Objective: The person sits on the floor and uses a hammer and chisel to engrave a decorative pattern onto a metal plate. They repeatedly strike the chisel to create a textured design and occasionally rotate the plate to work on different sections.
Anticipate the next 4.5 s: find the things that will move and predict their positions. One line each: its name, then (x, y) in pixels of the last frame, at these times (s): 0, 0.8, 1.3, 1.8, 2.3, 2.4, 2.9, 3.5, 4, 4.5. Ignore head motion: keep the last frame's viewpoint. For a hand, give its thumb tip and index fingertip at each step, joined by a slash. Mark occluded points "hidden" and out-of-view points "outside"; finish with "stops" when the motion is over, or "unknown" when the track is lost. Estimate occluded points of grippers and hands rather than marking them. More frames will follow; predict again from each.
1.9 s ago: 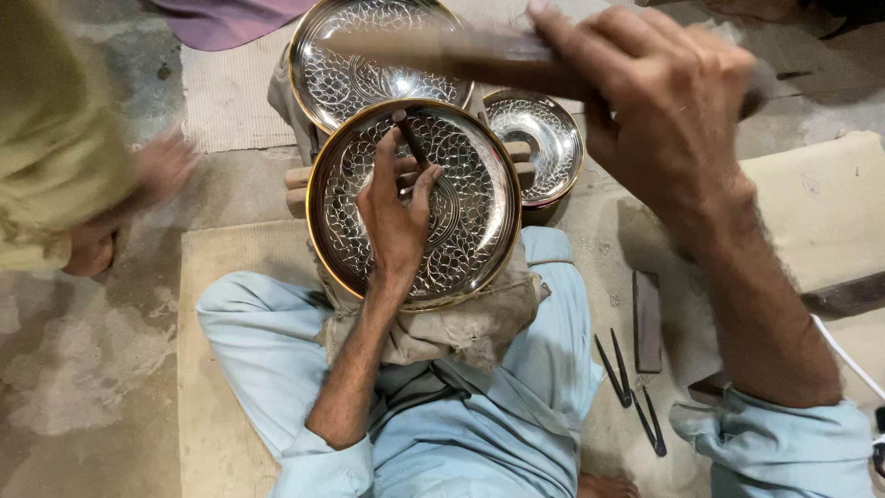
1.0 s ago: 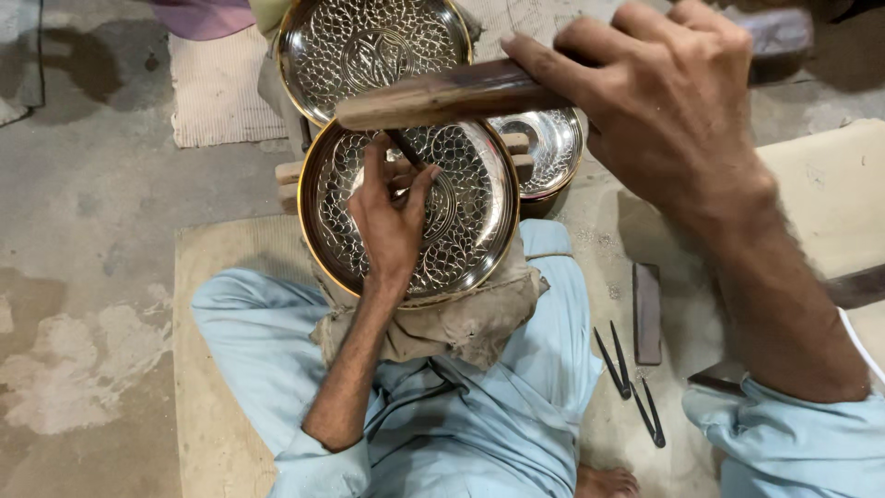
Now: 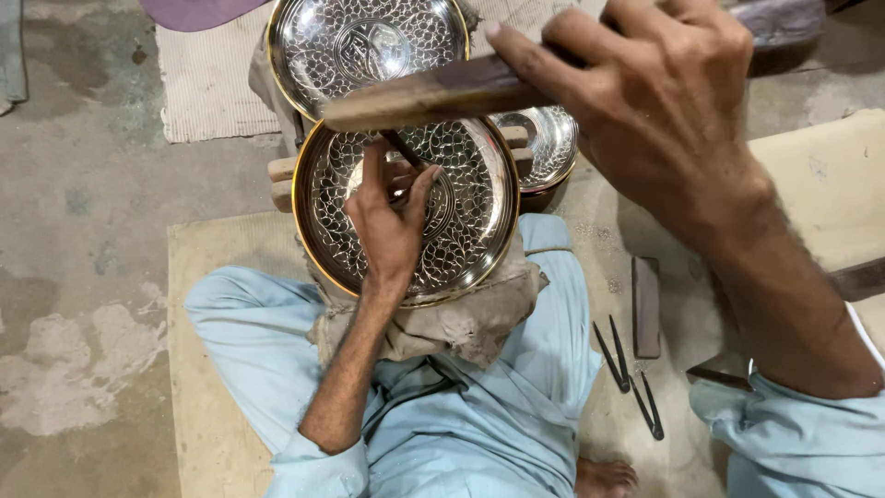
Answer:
wooden mallet stick: (567, 72) (516, 69) (534, 66) (591, 103) (620, 133) (603, 152) (571, 154) (595, 131) (560, 120) (567, 106)
dark metal chisel: (404, 149) (411, 149) (418, 145) (410, 133) (427, 122) (434, 125) (437, 131) (436, 135) (430, 118) (415, 114)
left hand: (429, 164)/(400, 139) (436, 166)/(404, 133) (440, 169)/(408, 129) (421, 152)/(407, 107) (420, 152)/(430, 99) (419, 153)/(434, 106) (420, 166)/(440, 114) (420, 168)/(442, 116) (416, 162)/(425, 100) (406, 155)/(406, 94)
right hand: (548, 71)/(520, 37) (569, 72)/(526, 18) (608, 91)/(569, 31) (645, 138)/(633, 76) (605, 209)/(650, 147) (601, 214)/(634, 162) (589, 208)/(605, 146) (611, 187)/(618, 117) (609, 173)/(582, 99) (599, 137)/(566, 74)

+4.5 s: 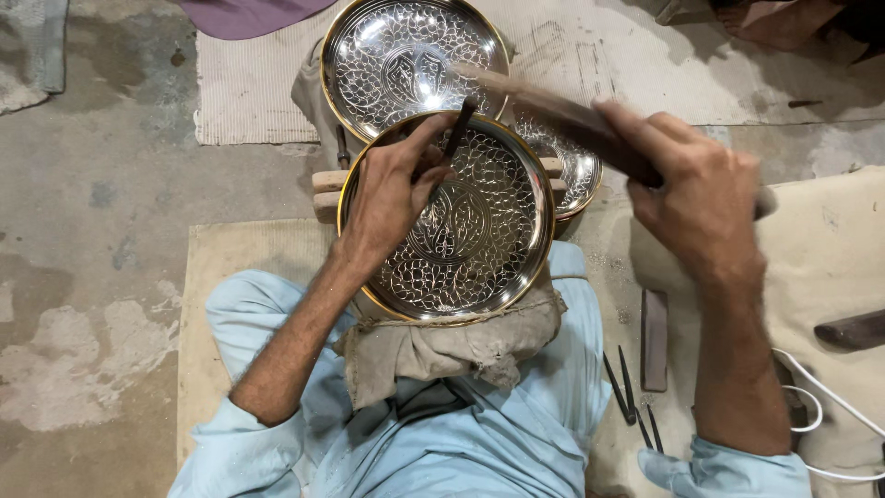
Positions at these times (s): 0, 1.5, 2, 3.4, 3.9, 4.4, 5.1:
wooden mallet stick: (602, 136) (607, 159) (576, 188) (566, 205) stops
dark metal chisel: (458, 133) (482, 162) (483, 170) (487, 183) (483, 183) (480, 182) (469, 177)
left hand: (444, 170)/(453, 114) (461, 190)/(489, 139) (459, 193)/(492, 147) (459, 204)/(498, 163) (455, 199)/(497, 166) (440, 193)/(489, 164) (443, 201)/(478, 157)
right hand: (629, 166)/(605, 106) (605, 224)/(642, 161) (605, 238)/(608, 194) (595, 252)/(593, 218) (594, 244)/(592, 221) (593, 248)/(594, 220) (597, 248)/(596, 209)

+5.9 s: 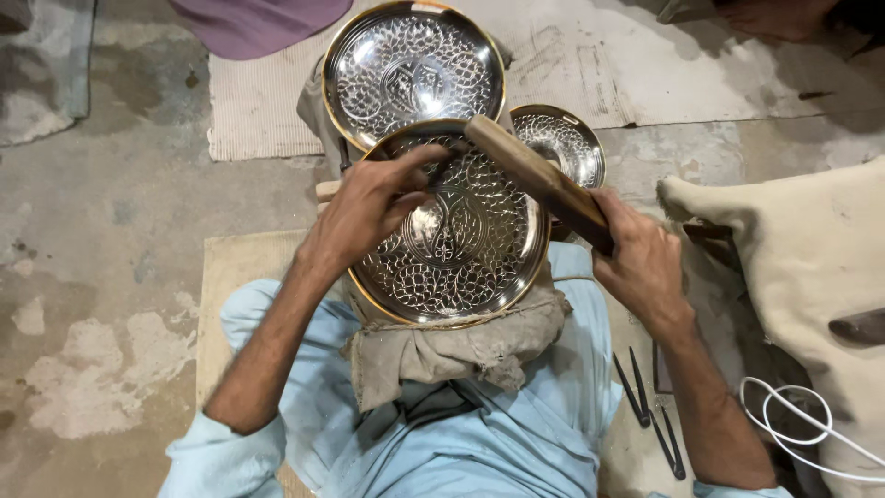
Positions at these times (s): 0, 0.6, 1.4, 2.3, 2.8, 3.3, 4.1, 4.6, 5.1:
wooden mallet stick: (550, 190) (625, 331) (636, 365) stops
dark metal chisel: (437, 169) (260, 171) (302, 162) (340, 137) (469, 134) (399, 57) (305, 28) (316, 13) (262, 221)
gold-rimmed metal plate with engraved center: (445, 223) (445, 223) (445, 223) (447, 214) (620, 168) (591, 69) (424, 76) (430, 68) (430, 68)
gold-rimmed metal plate with plain center: (546, 162) (546, 162) (546, 162) (546, 162) (546, 162) (546, 162) (546, 162) (546, 162) (561, 151)
left hand: (425, 197)/(446, 150) (283, 167)/(281, 158) (327, 144)/(324, 134) (371, 120)/(362, 160) (496, 102)/(502, 91) (419, 3)/(425, 18) (323, 22)/(321, 58) (327, 13)/(323, 0) (288, 205)/(274, 203)
right hand: (587, 244)/(593, 199) (612, 350)/(632, 324) (592, 259)/(593, 242) (591, 235)/(586, 227) (641, 241)/(636, 227) (660, 258)/(661, 243) (595, 203)/(599, 190) (601, 175)/(611, 171) (606, 165)/(614, 170)

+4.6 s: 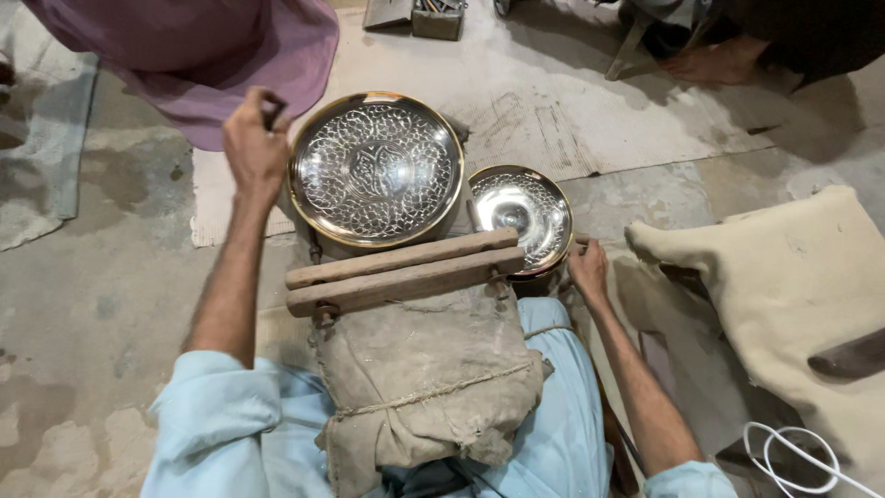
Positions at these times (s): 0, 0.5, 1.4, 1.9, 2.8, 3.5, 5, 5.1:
dark metal chisel: (272, 113) (223, 309) (253, 360) (251, 360) (212, 379) (542, 321) (594, 389) (595, 398)
gold-rimmed metal plate with plain center: (514, 219) (526, 211) (620, 261) (714, 198) (399, 304) (407, 309) (444, 410) (448, 409)
left hand: (283, 112)/(278, 102) (250, 290)/(237, 289) (264, 354)/(256, 349) (263, 355)/(255, 349) (231, 358)/(228, 355) (302, 362)/(277, 318) (313, 413)/(329, 390) (323, 414)/(336, 390)
right hand: (565, 233)/(575, 227) (572, 220)/(582, 224) (653, 225)/(657, 223) (822, 255)/(819, 266) (513, 310)/(516, 282) (527, 329)/(507, 309) (561, 356)/(553, 341) (568, 355)/(563, 344)

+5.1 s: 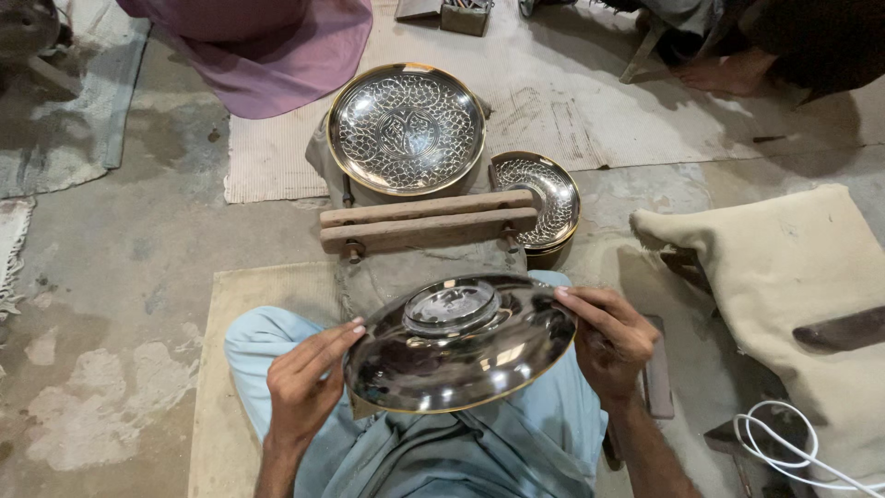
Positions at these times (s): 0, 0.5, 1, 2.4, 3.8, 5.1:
dark metal chisel: (588, 341) (592, 368) (585, 254) (496, 251) (469, 219) (469, 219)
gold-rimmed metal plate with plain center: (459, 342) (461, 319) (443, 244) (424, 251) stops
left hand: (342, 348)/(358, 322) (348, 344)/(357, 327) (338, 262)/(332, 246) (359, 293)/(342, 258) (356, 287)/(335, 254) (354, 288)/(334, 256)
right hand: (566, 304)/(563, 291) (545, 319)/(553, 306) (552, 233)/(554, 223) (491, 243)/(483, 221) (443, 227)/(443, 215) (441, 226)/(442, 216)

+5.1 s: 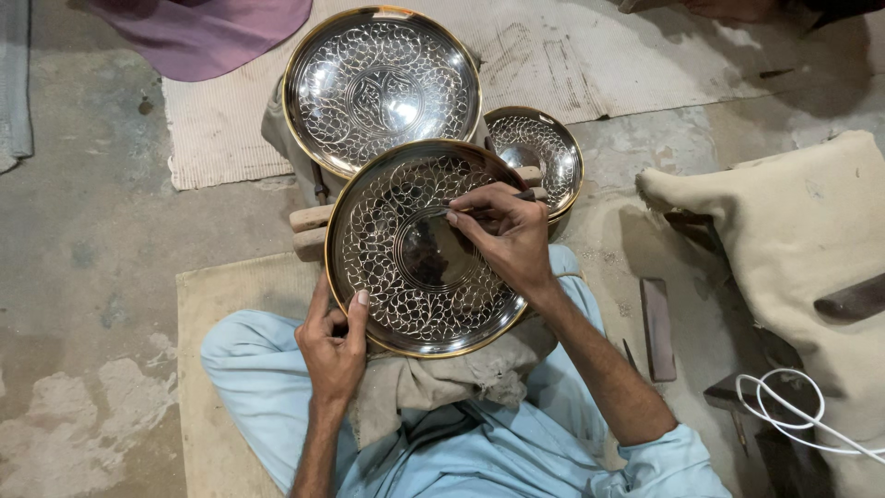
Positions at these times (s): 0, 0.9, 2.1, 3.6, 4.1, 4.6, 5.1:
dark metal chisel: (484, 205) (484, 204) (487, 202) (490, 215) (489, 229) (487, 229) (489, 236)
left hand: (359, 295)/(328, 258) (360, 296)/(329, 258) (361, 298)/(330, 260) (360, 297)/(328, 259) (309, 310)/(323, 303) (503, 493)/outside outside
right hand: (452, 216)/(452, 203) (453, 215)/(454, 204) (452, 214)/(454, 204) (459, 228)/(458, 216) (458, 240)/(457, 230) (460, 243)/(460, 232) (459, 246)/(459, 237)

